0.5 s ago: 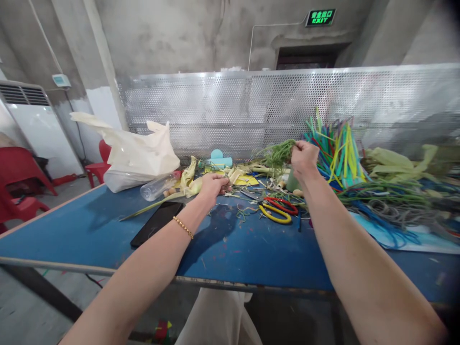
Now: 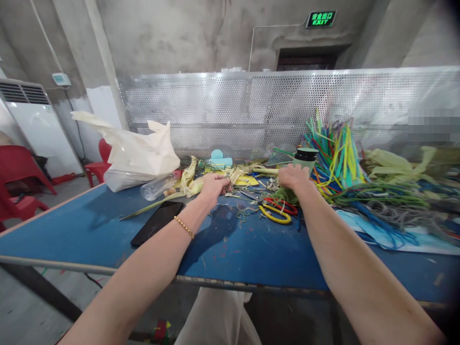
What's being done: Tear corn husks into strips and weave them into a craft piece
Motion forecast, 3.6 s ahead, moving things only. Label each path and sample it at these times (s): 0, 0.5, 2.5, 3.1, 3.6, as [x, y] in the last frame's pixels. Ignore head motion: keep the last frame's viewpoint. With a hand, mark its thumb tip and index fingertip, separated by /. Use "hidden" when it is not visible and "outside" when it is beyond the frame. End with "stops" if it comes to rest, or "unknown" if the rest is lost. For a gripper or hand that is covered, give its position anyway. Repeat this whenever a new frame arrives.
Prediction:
right hand: [281, 178]/[278, 175] [270, 188]/[267, 189] [274, 167]/[278, 163] [265, 187]/[261, 187] [263, 184]/[261, 186]

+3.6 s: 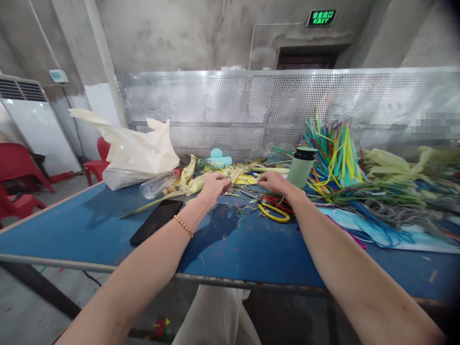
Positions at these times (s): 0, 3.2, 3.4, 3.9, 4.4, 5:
bunch of thin green strips: hidden hidden [283, 190] [288, 189] [293, 188] [293, 188]
left hand: [232, 181]/[229, 182] [223, 173]/[220, 173] [221, 171]/[218, 171] [220, 171]/[217, 170] [221, 173]/[220, 173] [227, 181]/[224, 180]

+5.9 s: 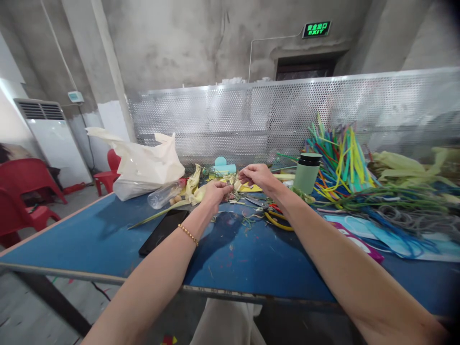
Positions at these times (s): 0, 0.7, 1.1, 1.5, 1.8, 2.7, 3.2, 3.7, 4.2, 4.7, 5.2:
right hand: [240, 172]/[239, 176] [239, 175]/[240, 182] [231, 181]/[237, 185] [236, 179]/[243, 184] [236, 182]/[240, 183] [241, 184]/[242, 185] [236, 183]/[241, 184] [232, 186]/[236, 183] stops

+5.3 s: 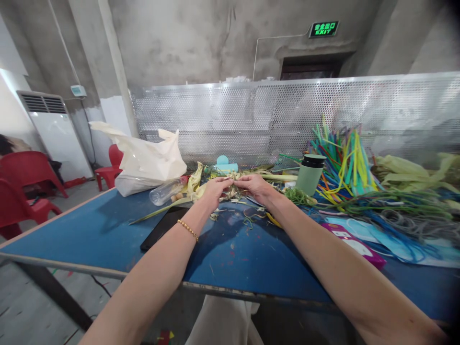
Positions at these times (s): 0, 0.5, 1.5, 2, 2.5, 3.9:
left hand: [235, 181]/[232, 181] [232, 181]/[228, 180] [233, 185]/[230, 183] [236, 189]/[234, 185] [238, 188]/[237, 186] [204, 185]/[207, 183]
right hand: [231, 183]/[235, 184] [230, 183]/[233, 186] [244, 177]/[246, 177] unknown

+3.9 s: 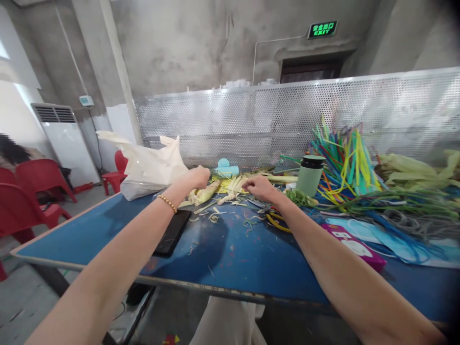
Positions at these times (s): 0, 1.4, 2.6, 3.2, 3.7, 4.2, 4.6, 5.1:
ear of corn in its husk: [205, 193] [228, 167] [231, 160] [209, 155] [208, 163] [208, 185] stops
single corn husk leaf: hidden [238, 214] hidden [227, 192] [262, 170] [244, 183] [230, 193] [231, 192]
left hand: [204, 189]/[207, 187] [225, 178]/[227, 180] [221, 180]/[218, 182] [207, 172]/[204, 173] [202, 173]/[198, 176] [211, 192]/[206, 191] [228, 195]/[227, 196] [223, 200]/[224, 203]
right hand: [250, 189]/[242, 189] [223, 188]/[226, 190] [234, 186]/[233, 190] [230, 193]/[233, 197] [273, 167]/[270, 172] [250, 178]/[255, 183] [234, 192]/[236, 193] [246, 179]/[250, 182]

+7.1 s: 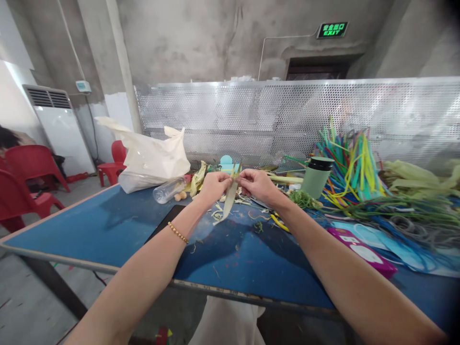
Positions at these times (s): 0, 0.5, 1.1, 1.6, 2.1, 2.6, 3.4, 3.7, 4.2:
single corn husk leaf: [230, 197] [230, 198] [240, 195] [235, 198] [234, 199] [232, 200] [232, 199] [225, 194] [213, 185]
left hand: [233, 181]/[232, 186] [229, 186]/[232, 184] [233, 185]/[229, 179] [236, 187]/[234, 192] [233, 182]/[231, 187] [233, 179]/[230, 187] [233, 176]/[229, 185] [224, 173]/[221, 181] [205, 165]/[206, 170]
right hand: [234, 180]/[239, 185] [237, 181]/[238, 184] [248, 177]/[246, 176] [241, 180]/[241, 182] [236, 189]/[238, 188] [236, 189]/[238, 189] [232, 178]/[235, 181] [230, 182]/[232, 185] [240, 210]/[235, 209]

